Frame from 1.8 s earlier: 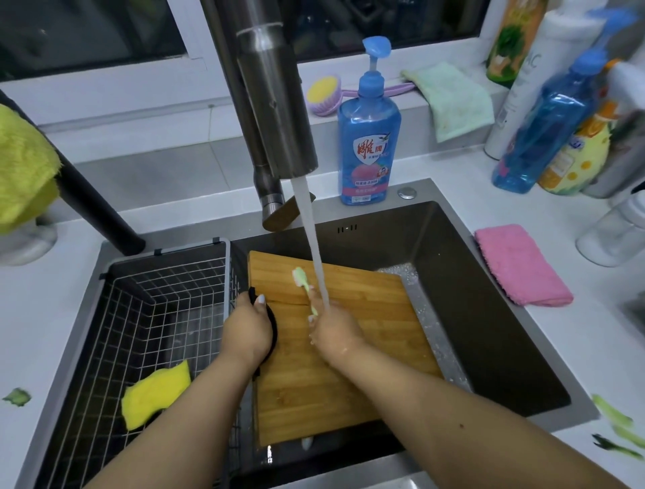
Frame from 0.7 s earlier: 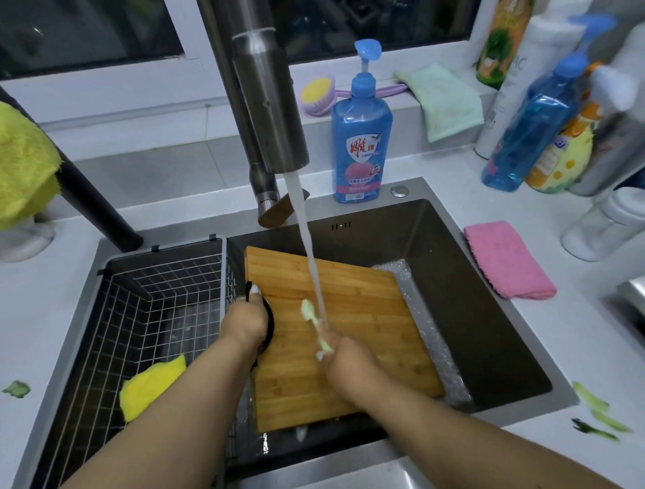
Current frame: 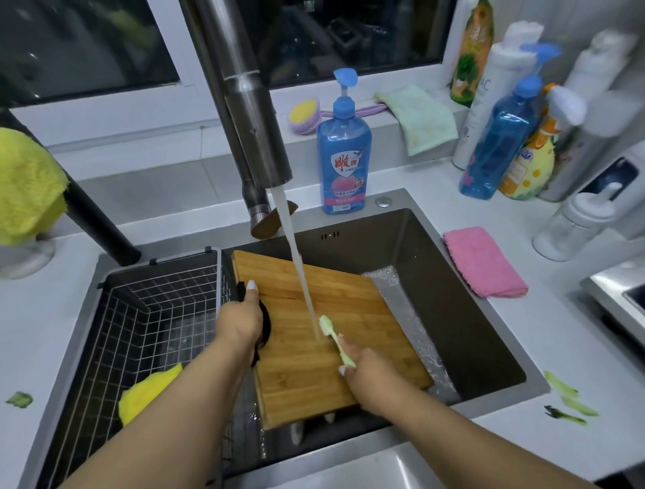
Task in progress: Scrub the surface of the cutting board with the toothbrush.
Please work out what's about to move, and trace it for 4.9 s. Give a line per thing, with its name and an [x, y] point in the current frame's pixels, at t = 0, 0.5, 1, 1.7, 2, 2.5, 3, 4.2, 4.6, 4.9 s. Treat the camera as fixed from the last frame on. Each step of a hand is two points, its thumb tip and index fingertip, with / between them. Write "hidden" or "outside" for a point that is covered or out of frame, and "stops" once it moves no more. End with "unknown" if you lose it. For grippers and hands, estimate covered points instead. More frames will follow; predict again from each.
wooden cutting board: [324, 334] [303, 328] [301, 327] [293, 283] [293, 281] [277, 324] [298, 327] [321, 337] stops
light green toothbrush: [341, 348] [399, 296] [408, 308] [427, 288] [445, 299] [424, 301] [379, 312] [275, 319] [268, 287] [269, 319]
left hand: [248, 277]/[256, 310] [219, 265]/[224, 308] [202, 262]/[212, 306] [152, 262]/[147, 274] [142, 256]/[154, 264] [171, 322]/[187, 312] [226, 302]/[245, 308] [245, 303]/[271, 304] stops
right hand: [338, 364]/[334, 332] [387, 298]/[393, 305] [401, 292]/[398, 298] [413, 256]/[402, 271] [426, 274]/[407, 278] [406, 314]/[395, 311] [374, 328]/[385, 325] [278, 340]/[275, 303] [269, 301]/[267, 272] [273, 334]/[270, 301]

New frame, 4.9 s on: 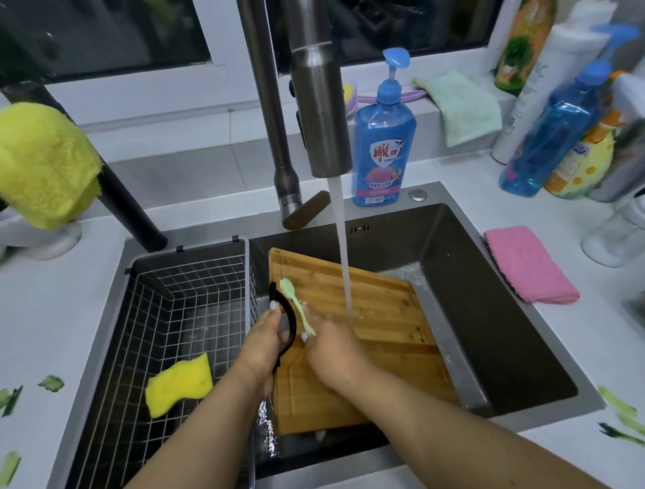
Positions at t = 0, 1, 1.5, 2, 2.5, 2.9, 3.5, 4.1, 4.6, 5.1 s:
wooden cutting board: [353, 339] [353, 338] [354, 336] [352, 336] [352, 333] [353, 335] [351, 337] [352, 340] [342, 335] [340, 335]
light green toothbrush: [301, 315] [337, 339] [333, 363] [328, 374] [333, 362] [342, 380] [363, 328] [335, 328] [336, 293] [347, 290]
right hand: [305, 331]/[302, 295] [345, 350]/[331, 328] [346, 374]/[324, 349] [343, 382]/[317, 361] [346, 368]/[322, 350] [358, 387]/[335, 375] [366, 341]/[359, 320] [336, 341]/[339, 325] [338, 309]/[339, 291] [350, 305]/[346, 286]

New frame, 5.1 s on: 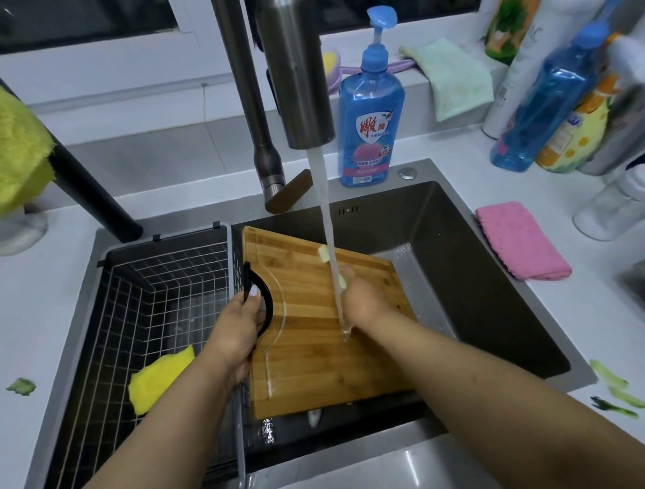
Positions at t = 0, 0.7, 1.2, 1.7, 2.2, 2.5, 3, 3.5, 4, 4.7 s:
wooden cutting board: [330, 322] [328, 319] [332, 320] [339, 312] [343, 310] [346, 309] [347, 308] [347, 309] [347, 306] [335, 319]
light green toothbrush: [337, 274] [354, 313] [327, 334] [366, 317] [439, 313] [386, 347] [405, 346] [364, 313] [327, 289] [361, 283]
left hand: [261, 282]/[277, 289] [262, 284]/[277, 289] [260, 286]/[275, 293] [266, 289]/[278, 299] [267, 285]/[277, 295] [267, 289]/[276, 294] [266, 281]/[279, 291] [269, 293]/[280, 298] [264, 286]/[277, 296] [259, 283]/[274, 293]
right hand: [339, 290]/[335, 270] [356, 345]/[355, 317] [334, 365]/[333, 314] [375, 334]/[365, 304] [443, 325]/[436, 325] [390, 365]/[371, 329] [416, 362]/[393, 326] [370, 324]/[350, 300] [331, 300]/[334, 299] [365, 293]/[357, 290]

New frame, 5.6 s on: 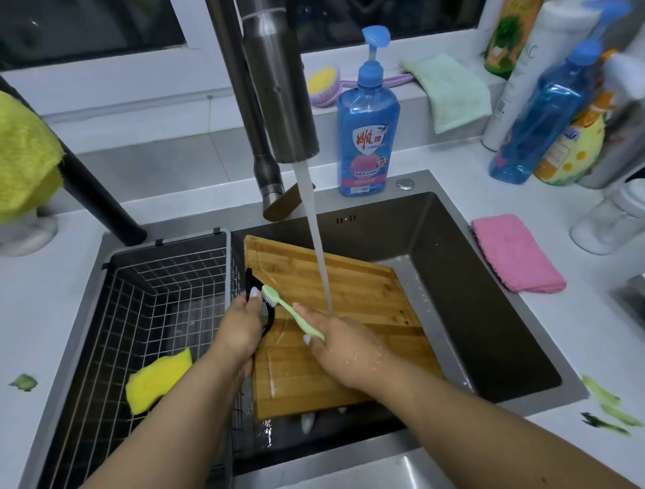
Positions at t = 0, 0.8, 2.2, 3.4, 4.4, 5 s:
light green toothbrush: [298, 319] [273, 303] [241, 315] stops
metal pull-out faucet spray head: [281, 91] [281, 91] [278, 189] [272, 226] [325, 176] [274, 204]
left hand: [257, 286]/[270, 295] [253, 271]/[268, 287] [245, 276]/[242, 303] [237, 278]/[237, 304] [235, 284]/[237, 306] [239, 286]/[240, 304]
right hand: [304, 330]/[291, 295] [271, 327]/[279, 294] [256, 193]/[266, 174] [249, 230]/[258, 213] [307, 187]/[312, 162] [257, 216]/[263, 190]

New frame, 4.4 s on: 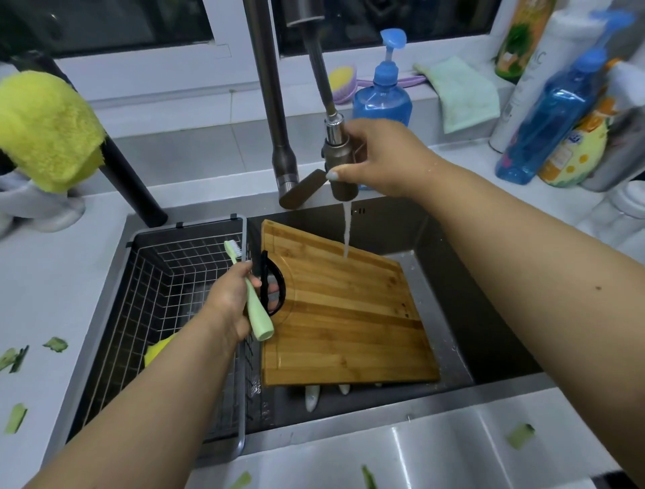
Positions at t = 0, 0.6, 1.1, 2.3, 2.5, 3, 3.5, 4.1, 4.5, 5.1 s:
light green toothbrush: [251, 295] [253, 294] [254, 294] [252, 296] [251, 296] [250, 296] [252, 299] [263, 296] [289, 289] [382, 282]
metal pull-out faucet spray head: [341, 164] [294, 188] [313, 164] [303, 190] [306, 204] [369, 175] [318, 119] [312, 86] stops
left hand: [252, 263]/[254, 282] [255, 266]/[257, 280] [256, 265]/[256, 281] [255, 270]/[257, 282] [254, 268]/[257, 282] [252, 266]/[256, 283] [253, 270]/[254, 288] [258, 264]/[266, 289] [264, 254]/[278, 277] [293, 247]/[296, 273]
right hand: [325, 172]/[331, 150] [280, 196]/[285, 174] [299, 168]/[305, 142] [287, 194]/[293, 177] [293, 208]/[296, 191] [349, 184]/[363, 170] [293, 115]/[316, 80] [300, 176]/[319, 159] [300, 312]/[304, 308] [377, 297]/[389, 310]

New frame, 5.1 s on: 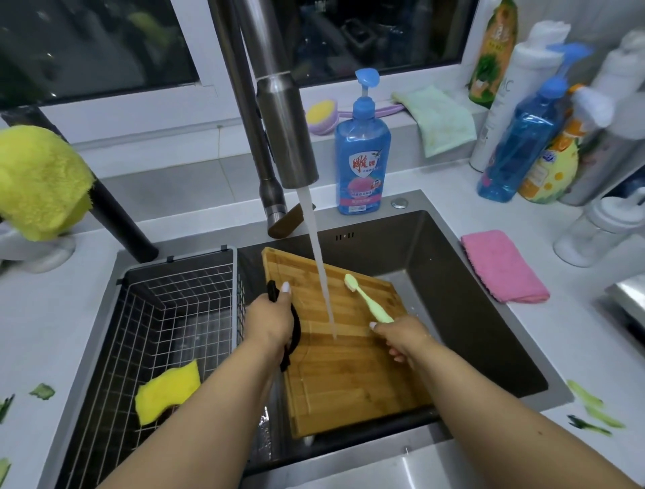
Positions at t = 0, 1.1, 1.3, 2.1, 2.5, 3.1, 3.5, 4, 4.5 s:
wooden cutting board: [343, 341] [316, 298] [308, 296] [320, 293] [297, 322] [327, 339] [327, 335] [326, 336] [332, 336]
light green toothbrush: [374, 307] [436, 278] [433, 277] [444, 278] [424, 299] [420, 327] [343, 320] [337, 324] [342, 327]
left hand: [283, 278]/[287, 303] [223, 247]/[238, 264] [182, 248]/[211, 290] [157, 260]/[178, 274] [196, 314]/[218, 301] [266, 325]/[277, 305] [276, 317]/[288, 305] [268, 302]/[294, 309] [261, 304]/[290, 312]
right hand: [370, 322]/[382, 334] [420, 278]/[412, 286] [424, 275]/[408, 281] [423, 278]/[422, 284] [412, 305]/[403, 316] [408, 335]/[431, 341] [342, 329]/[351, 336] [336, 337]/[343, 340] [342, 336]/[349, 335]

